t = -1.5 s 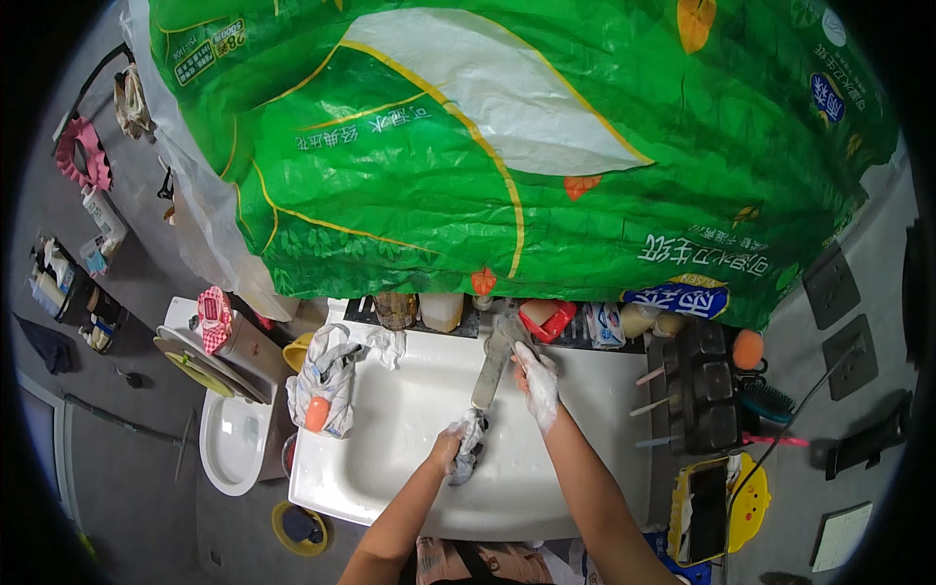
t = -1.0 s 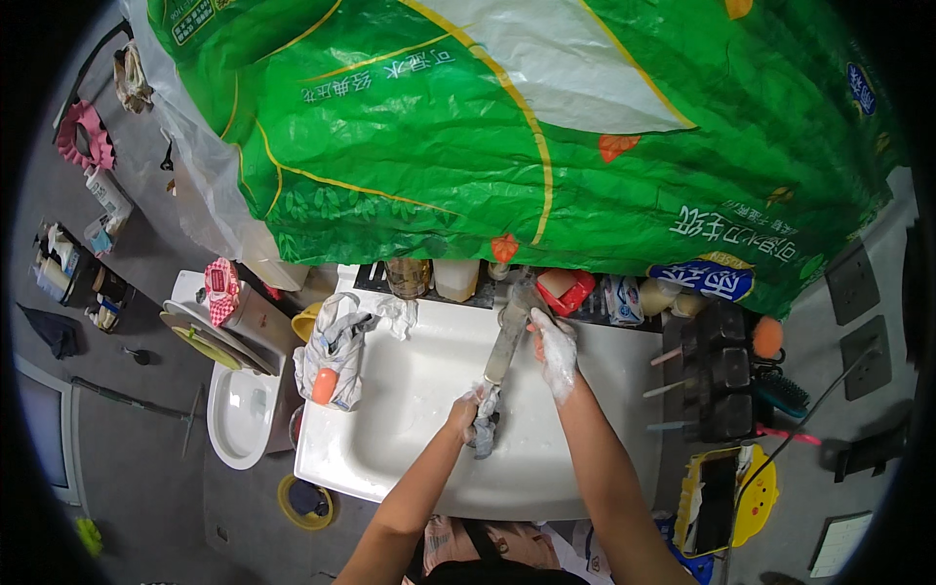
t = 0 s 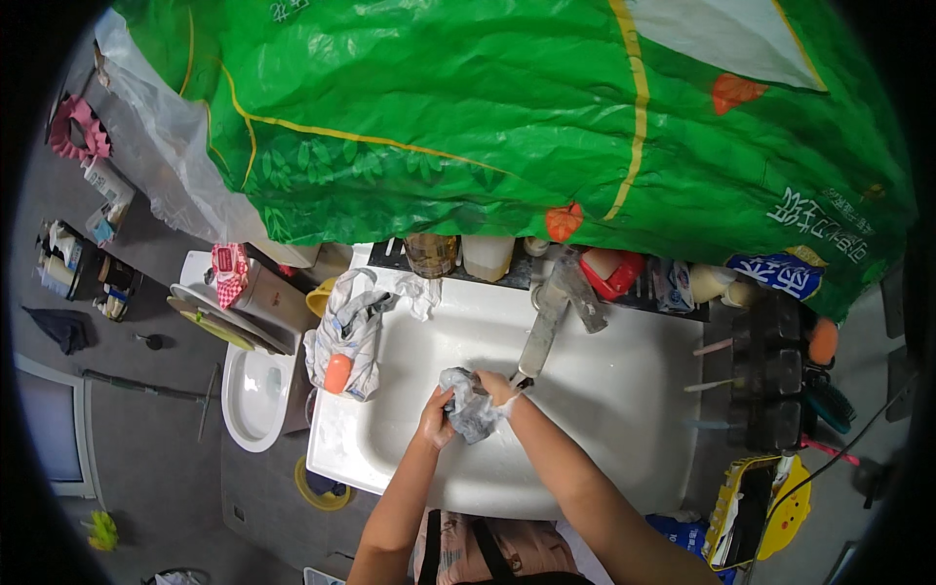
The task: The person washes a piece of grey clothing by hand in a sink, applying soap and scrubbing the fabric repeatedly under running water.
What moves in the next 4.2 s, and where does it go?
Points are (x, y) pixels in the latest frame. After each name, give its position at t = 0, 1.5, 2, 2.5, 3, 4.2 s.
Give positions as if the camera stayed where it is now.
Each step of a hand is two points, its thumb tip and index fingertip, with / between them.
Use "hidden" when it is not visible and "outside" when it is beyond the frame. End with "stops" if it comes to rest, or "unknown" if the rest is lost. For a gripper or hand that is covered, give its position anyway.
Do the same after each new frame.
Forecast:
grey piece of clothing: (469, 405) (509, 401) (515, 398) (501, 394) (516, 400) (507, 388)
left hand: (453, 389)/(459, 378) (493, 382)/(501, 377) (509, 402)/(511, 379) (499, 405)/(503, 383) (498, 385)/(499, 380) (486, 380)/(491, 391)
right hand: (476, 372)/(468, 379) (527, 388)/(525, 383) (568, 359)/(555, 359) (518, 383)/(511, 380) (527, 383)/(523, 376) (523, 391)/(520, 385)

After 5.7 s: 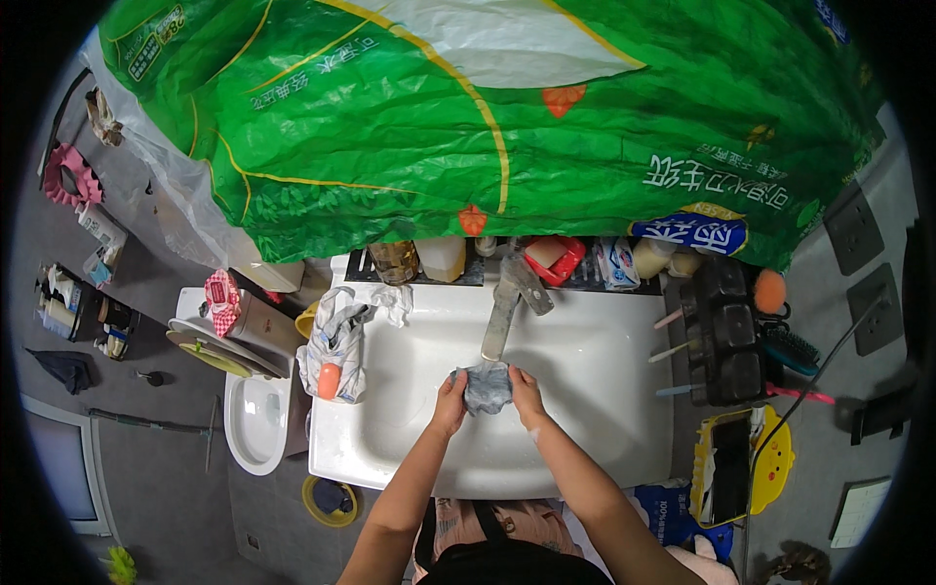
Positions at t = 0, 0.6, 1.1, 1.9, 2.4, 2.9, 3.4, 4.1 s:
grey piece of clothing: (487, 388) (496, 375) (479, 393) (467, 389) (510, 383) (460, 383) (436, 413) (494, 390)
left hand: (461, 372)/(471, 374) (456, 360)/(466, 365) (448, 375)/(450, 364) (438, 419)/(430, 407) (486, 378)/(507, 372) (440, 378)/(454, 359) (426, 412)/(439, 395) (472, 375)/(485, 379)
right hand: (511, 367)/(503, 375) (533, 360)/(525, 366) (513, 367)/(511, 355) (497, 359)/(461, 363) (500, 408)/(492, 392) (522, 380)/(517, 378) (487, 356)/(478, 359) (510, 379)/(502, 376)

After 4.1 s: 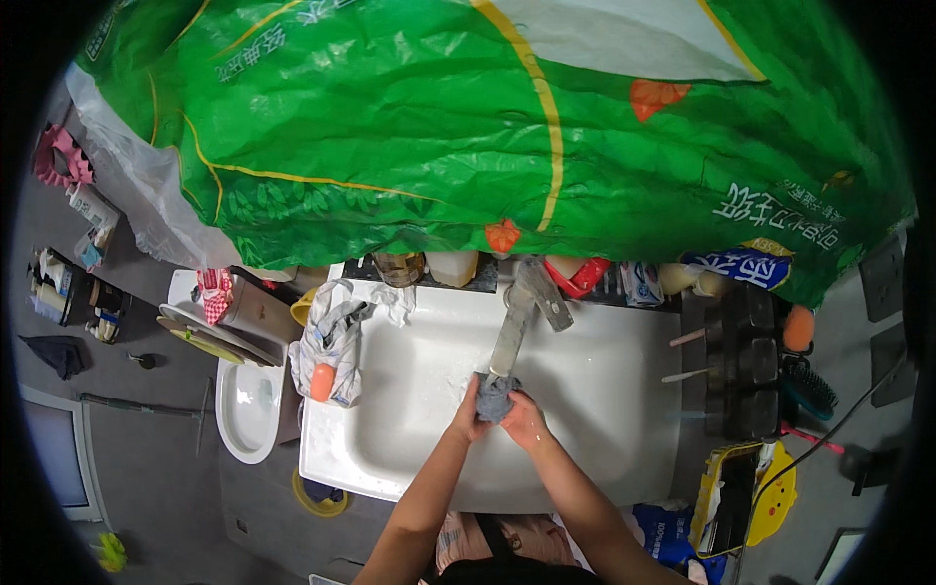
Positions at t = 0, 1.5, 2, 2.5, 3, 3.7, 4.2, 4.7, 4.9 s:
grey piece of clothing: (496, 398) (494, 394) (487, 403) (494, 392) (485, 387) (495, 389) (485, 395) (466, 396) (474, 400)
left hand: (473, 381)/(486, 385) (470, 379)/(484, 377) (455, 377)/(468, 381) (463, 376)/(474, 377) (495, 402)/(486, 404) (501, 395)/(500, 391) (462, 375)/(480, 383) (438, 393)/(434, 393) (452, 379)/(462, 374)
right hand: (513, 389)/(505, 385) (500, 390)/(502, 382) (513, 379)/(486, 382) (532, 371)/(522, 372) (489, 383)/(476, 380) (497, 377)/(484, 381) (505, 387)/(501, 382) (493, 377)/(485, 375) (488, 377)/(472, 380)

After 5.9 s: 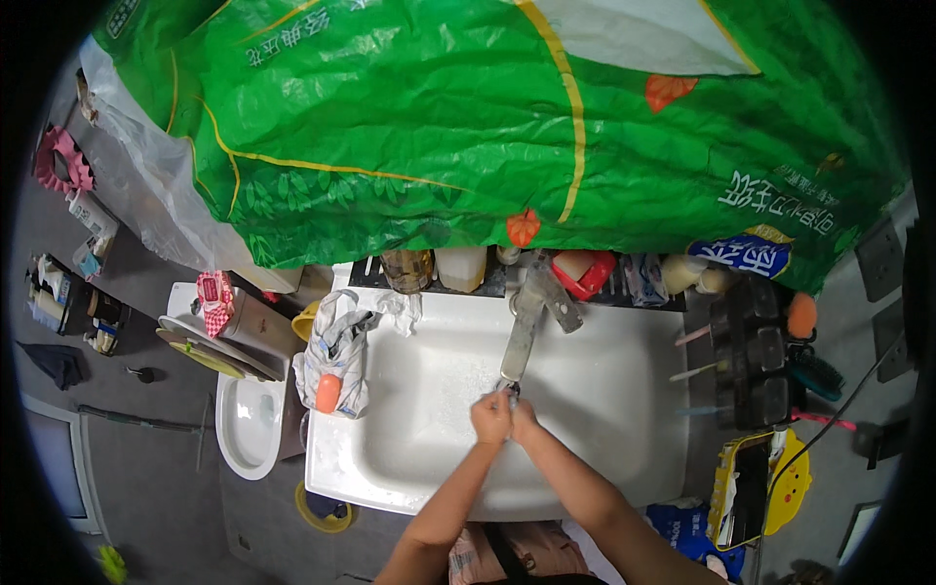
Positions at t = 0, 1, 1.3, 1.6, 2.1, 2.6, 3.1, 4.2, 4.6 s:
grey piece of clothing: (509, 396) (481, 401) (463, 398) (497, 404) (506, 397) (491, 402) (500, 415) (513, 407) (504, 400)
left hand: (509, 389)/(509, 399) (430, 391)/(438, 384) (425, 404)/(427, 410) (459, 389)/(480, 396) (476, 380)/(485, 375) (473, 388)/(483, 380) (470, 381)/(499, 385) (489, 416)/(500, 405) (491, 379)/(504, 380)
right hand: (511, 391)/(500, 395) (538, 386)/(535, 390) (500, 404)/(492, 388) (500, 410)/(489, 392) (539, 395)/(539, 385) (508, 392)/(488, 398) (501, 401)/(499, 398) (519, 390)/(518, 377) (526, 381)/(503, 386)

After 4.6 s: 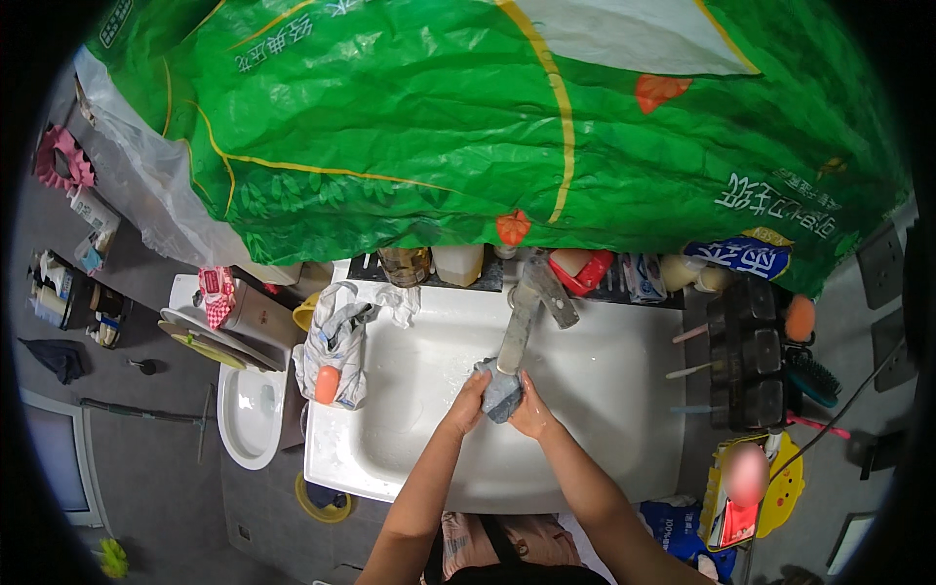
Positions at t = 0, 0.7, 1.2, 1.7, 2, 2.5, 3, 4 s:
grey piece of clothing: (500, 392) (480, 390) (468, 400) (493, 401) (497, 388) (492, 398) (501, 390) (501, 403)
left hand: (487, 371)/(500, 373) (449, 383)/(458, 374) (500, 416)/(495, 393) (470, 371)/(498, 377) (495, 383)/(496, 384) (489, 394)/(487, 386) (507, 392)/(503, 391) (494, 406)/(496, 409)
right hand: (522, 374)/(500, 379) (517, 384)/(519, 373) (508, 379)/(487, 382) (505, 384)/(492, 382) (518, 369)/(501, 380) (495, 382)/(484, 380) (498, 380)/(487, 380) (510, 372)/(506, 377)

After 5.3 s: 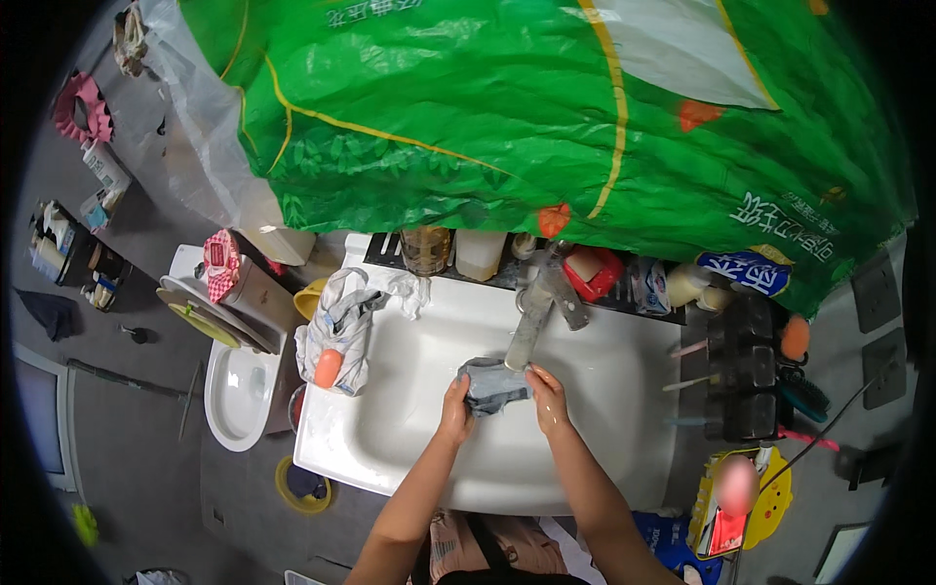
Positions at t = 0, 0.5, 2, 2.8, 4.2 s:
grey piece of clothing: (494, 385) (490, 390) (519, 395) (494, 399) (493, 388)
left hand: (465, 374)/(478, 369) (457, 391)/(463, 389) (492, 378)/(496, 372) (475, 378)/(486, 380) (497, 406)/(486, 385)
right hand: (528, 375)/(524, 365) (532, 375)/(531, 364) (551, 397)/(557, 387) (502, 398)/(504, 387) (504, 398)/(493, 403)

